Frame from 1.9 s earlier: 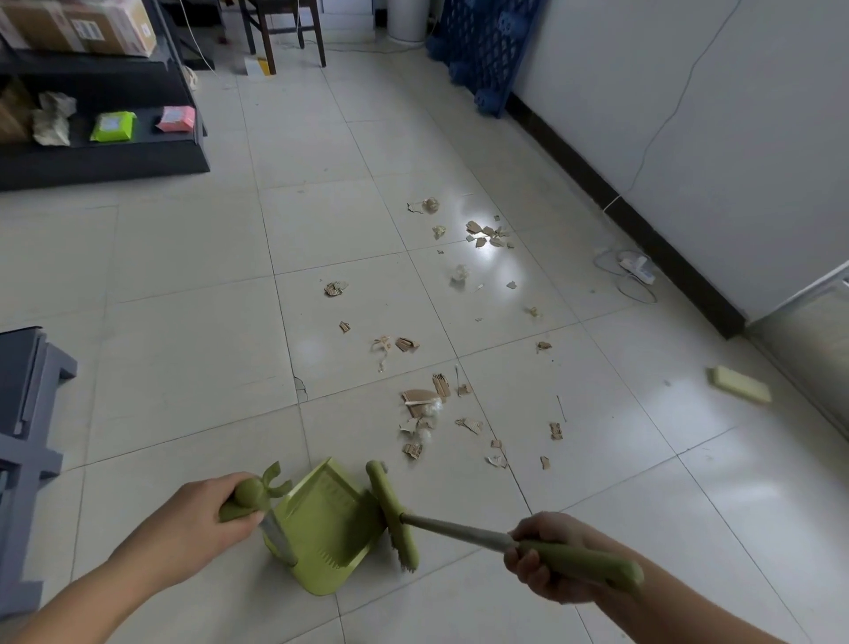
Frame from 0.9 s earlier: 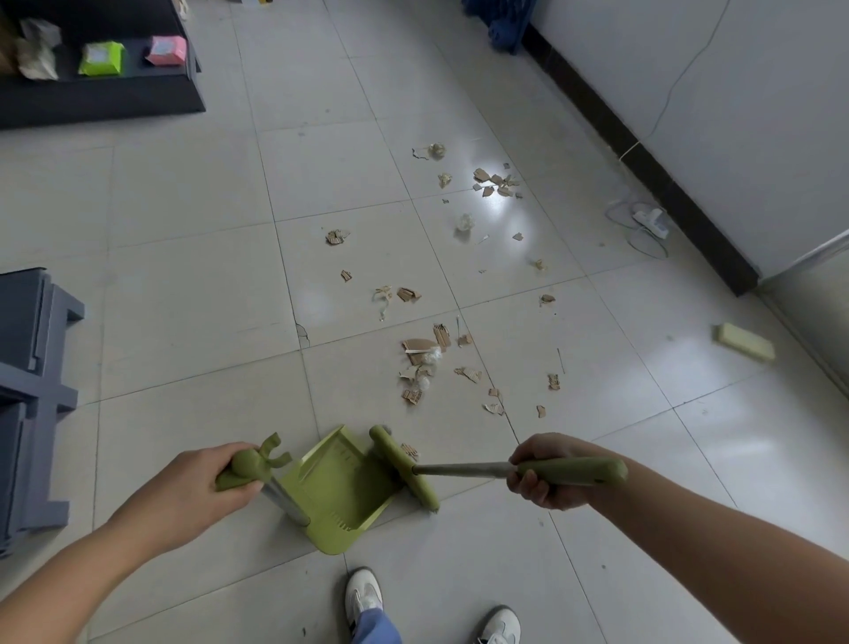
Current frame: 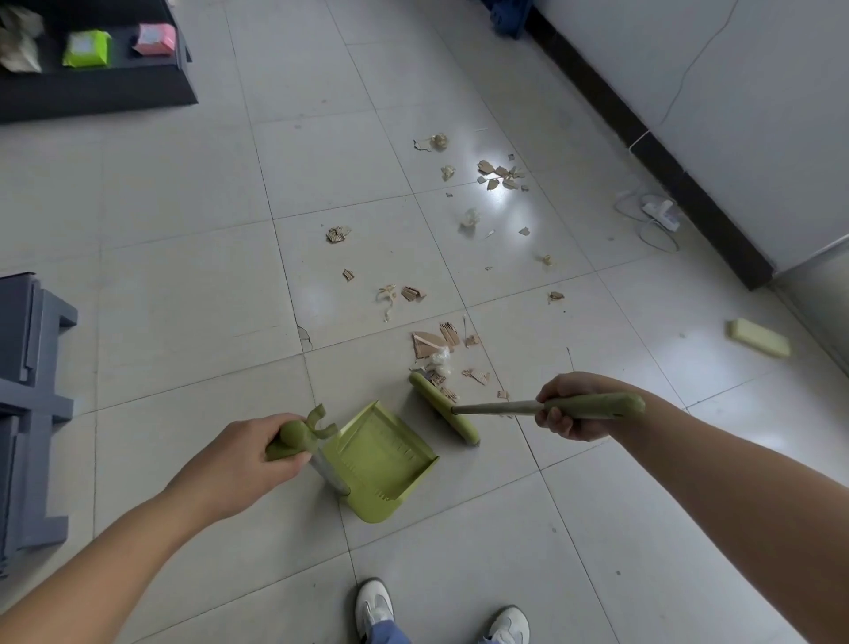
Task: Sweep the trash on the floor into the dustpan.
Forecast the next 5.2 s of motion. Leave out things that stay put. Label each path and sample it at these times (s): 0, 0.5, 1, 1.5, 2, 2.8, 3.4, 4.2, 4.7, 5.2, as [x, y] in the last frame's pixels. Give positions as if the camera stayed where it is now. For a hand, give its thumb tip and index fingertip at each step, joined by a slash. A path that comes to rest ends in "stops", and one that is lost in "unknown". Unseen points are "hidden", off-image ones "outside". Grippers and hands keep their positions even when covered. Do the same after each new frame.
green long-handled dustpan: [375, 459] [424, 410] [467, 370] [494, 362] [518, 358] [532, 306] [542, 288] [598, 298] [629, 307] [622, 306]
green broom with metal shaft: [496, 408] [516, 375] [542, 335] [570, 355] [612, 371] [592, 299] [634, 336] [680, 347] [709, 362] [661, 362]
pile of cardboard and paper scraps: [436, 353] [457, 332] [481, 299] [504, 280] [504, 280] [473, 282] [457, 292] stops
left hand: [306, 456]/[316, 447] [358, 403]/[365, 391] [409, 364]/[413, 358] [434, 357]/[439, 348] [461, 359]/[470, 345] [484, 308]/[493, 294] [508, 283]/[515, 278] [569, 287]/[570, 285] [600, 298]/[609, 293] [589, 299]/[602, 289]
right hand: [545, 405]/[536, 416] [560, 371]/[554, 382] [583, 331]/[577, 343] [626, 352]/[623, 366] [672, 361]/[656, 372] [641, 299]/[630, 312] [700, 358]/[678, 355] [727, 371]/[713, 377] [748, 394]/[737, 401] [678, 384]/[663, 386]

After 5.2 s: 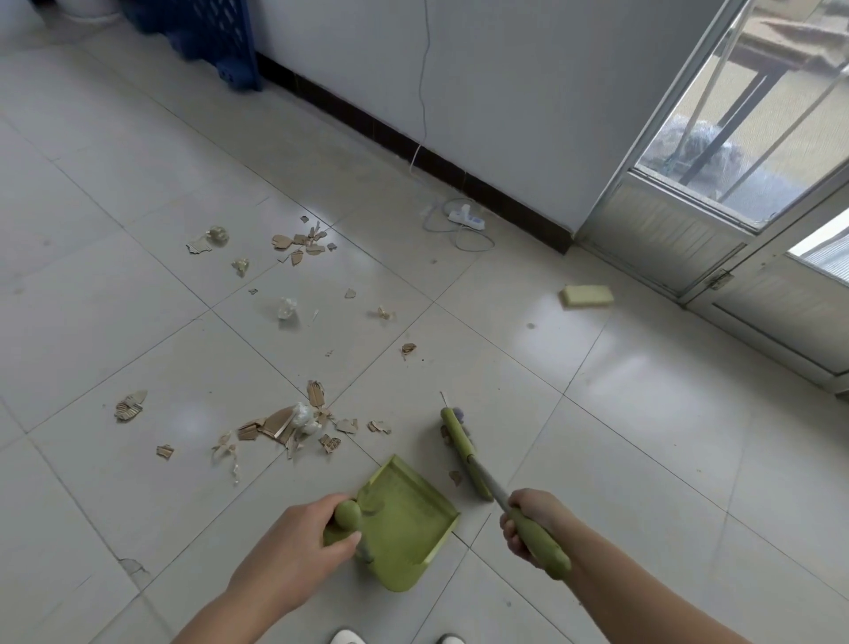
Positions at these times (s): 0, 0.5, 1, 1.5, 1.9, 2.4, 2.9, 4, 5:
green long-handled dustpan: [401, 522] [359, 499] [309, 496] [302, 477] [320, 443] [356, 397] [384, 381] [357, 370] [366, 311]
green broom with metal shaft: [492, 486] [419, 449] [359, 424] [341, 400] [392, 375] [457, 352] [447, 346] [398, 323] [438, 287]
pile of cardboard and paper scraps: [296, 421] [296, 421] [296, 421] [285, 414] [285, 380] stops
left hand: [359, 534]/[367, 517] [319, 518]/[330, 501] [263, 515]/[275, 500] [253, 505]/[263, 487] [269, 472]/[276, 438] [321, 419]/[327, 410] [346, 399]/[350, 389] [325, 381]/[325, 374] [334, 292]/[334, 292]
right hand: [517, 511]/[505, 515] [438, 461]/[426, 461] [381, 436]/[370, 441] [365, 411]/[354, 416] [427, 389]/[417, 395] [481, 360]/[472, 368] [464, 350]/[458, 354] [423, 329]/[420, 332] [458, 285]/[451, 289]

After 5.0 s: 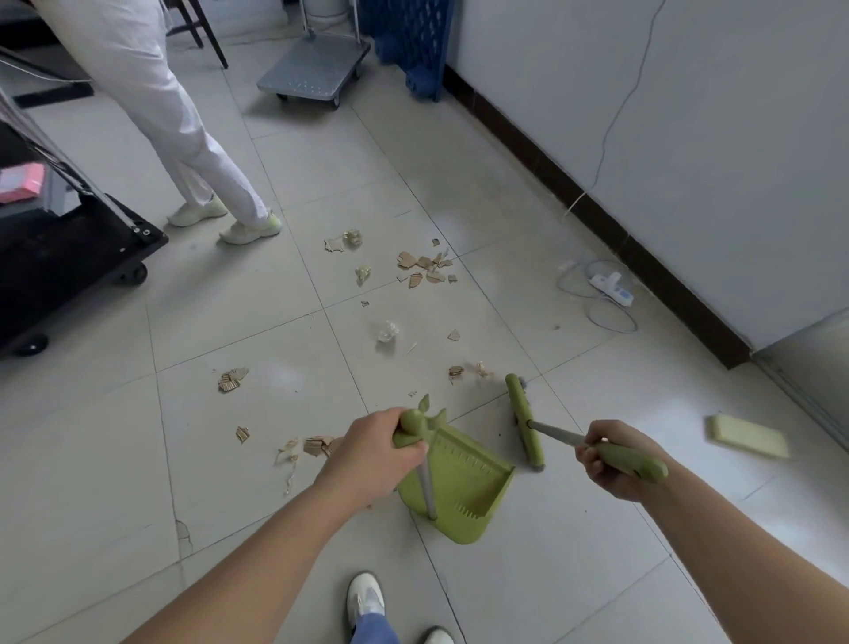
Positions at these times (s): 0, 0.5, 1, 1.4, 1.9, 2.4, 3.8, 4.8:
green long-handled dustpan: [455, 481] [438, 420] [399, 417] [375, 436] [339, 477] [275, 554] outside outside
green broom with metal shaft: [558, 434] [551, 397] [494, 379] [446, 385] [402, 423] [387, 455] [271, 558] [142, 580]
pile of cardboard and paper scraps: [322, 447] [322, 447] [322, 447] hidden hidden hidden [237, 529] [140, 566]
left hand: [424, 438]/[425, 436] [400, 379]/[403, 377] [355, 394]/[357, 393] [329, 411]/[332, 413] [286, 452]/[288, 455] [212, 518]/[216, 517] outside outside
right hand: [587, 446]/[575, 442] [564, 406]/[557, 416] [510, 397]/[505, 398] [464, 412]/[466, 411] [433, 443]/[427, 445] [418, 473]/[409, 480] [276, 560]/[282, 551] [177, 593]/[155, 617]

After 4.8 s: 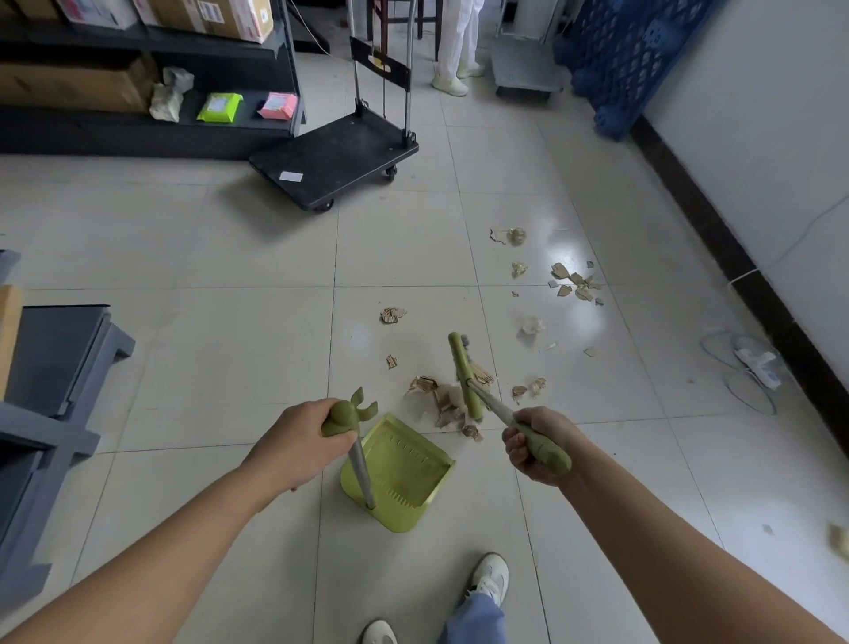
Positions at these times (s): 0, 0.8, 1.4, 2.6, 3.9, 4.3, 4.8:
green long-handled dustpan: [397, 473] [386, 402] [410, 383] [424, 413] [501, 332] [459, 304] [407, 273]
green broom with metal shaft: [492, 402] [405, 341] [501, 334] [534, 366] [554, 304] [483, 276] [429, 250]
pile of cardboard and paper scraps: [448, 401] [465, 393] [474, 388] [516, 385] [548, 364] stops
left hand: [350, 429]/[352, 431] [339, 390]/[334, 395] [368, 370]/[370, 370] [389, 396]/[394, 394] [466, 313]/[465, 314] [425, 284]/[423, 287] [372, 256]/[371, 258]
right hand: [512, 422]/[506, 428] [433, 348]/[436, 348] [543, 336]/[541, 333] [588, 367]/[584, 370] [593, 314]/[598, 316] [517, 283]/[519, 285] [459, 255]/[459, 257]

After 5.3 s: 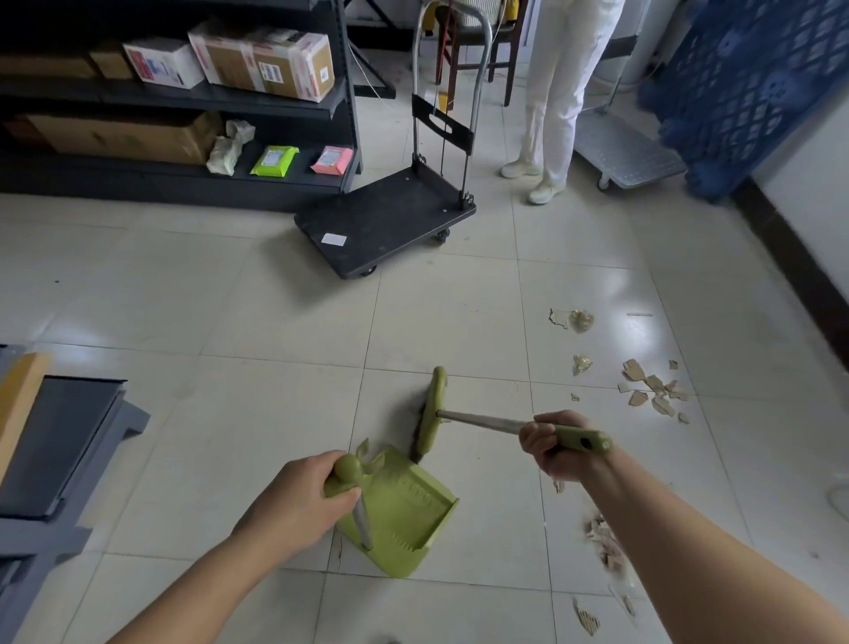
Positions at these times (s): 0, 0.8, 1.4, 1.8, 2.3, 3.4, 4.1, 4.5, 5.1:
green long-handled dustpan: [397, 513] [424, 471] [417, 453] [436, 434] [502, 435] [583, 360] [566, 283] [577, 270] [604, 281]
green broom with metal shaft: [483, 421] [596, 474] [481, 396] [464, 401] [564, 409] [699, 385] [628, 316] [672, 346] [734, 397]
left hand: [356, 483]/[353, 487] [390, 435]/[394, 436] [376, 420]/[378, 423] [387, 409]/[387, 412] [444, 400]/[444, 403] [551, 338]/[554, 339] [541, 266]/[547, 267] [542, 248]/[548, 248] [574, 258]/[576, 260]
right hand: [531, 423]/[526, 423] [710, 527]/[712, 549] [567, 428]/[557, 434] [543, 431]/[538, 426] [659, 440]/[646, 449] [819, 403]/[802, 414] [699, 345]/[685, 352] [748, 386]/[728, 395] [844, 456]/[808, 462]

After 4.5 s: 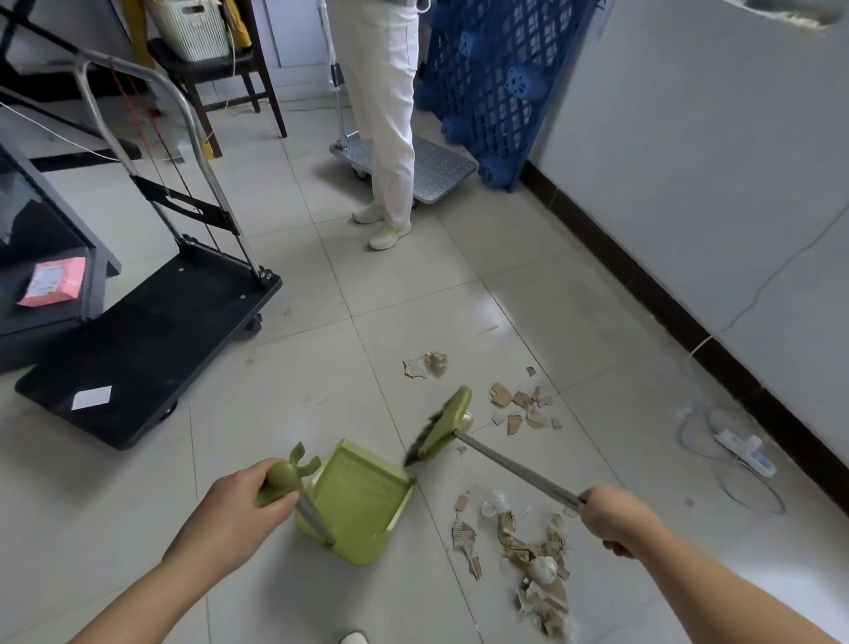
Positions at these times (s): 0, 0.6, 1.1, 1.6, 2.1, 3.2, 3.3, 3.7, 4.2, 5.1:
green long-handled dustpan: [356, 502] [396, 506] [427, 525] [428, 504] [435, 479] [401, 392] [410, 388] [430, 376] [450, 386] [473, 441]
green broom with metal shaft: [515, 467] [592, 528] [596, 524] [571, 488] [537, 445] [457, 359] [463, 356] [488, 358] [521, 392] [572, 466]
left hand: [295, 490]/[301, 490] [344, 487]/[348, 490] [381, 501]/[384, 501] [384, 483]/[387, 485] [379, 454]/[386, 454] [346, 367]/[351, 367] [353, 361]/[359, 362] [380, 347]/[387, 347] [407, 354]/[408, 356] [440, 394]/[443, 398]
right hand: [600, 508]/[585, 515] [713, 597]/[683, 601] [716, 584]/[692, 588] [681, 533]/[659, 535] [625, 487]/[609, 490] [512, 390]/[504, 397] [517, 386]/[509, 390] [544, 387]/[536, 395] [582, 433]/[571, 442] [642, 533]/[623, 540]

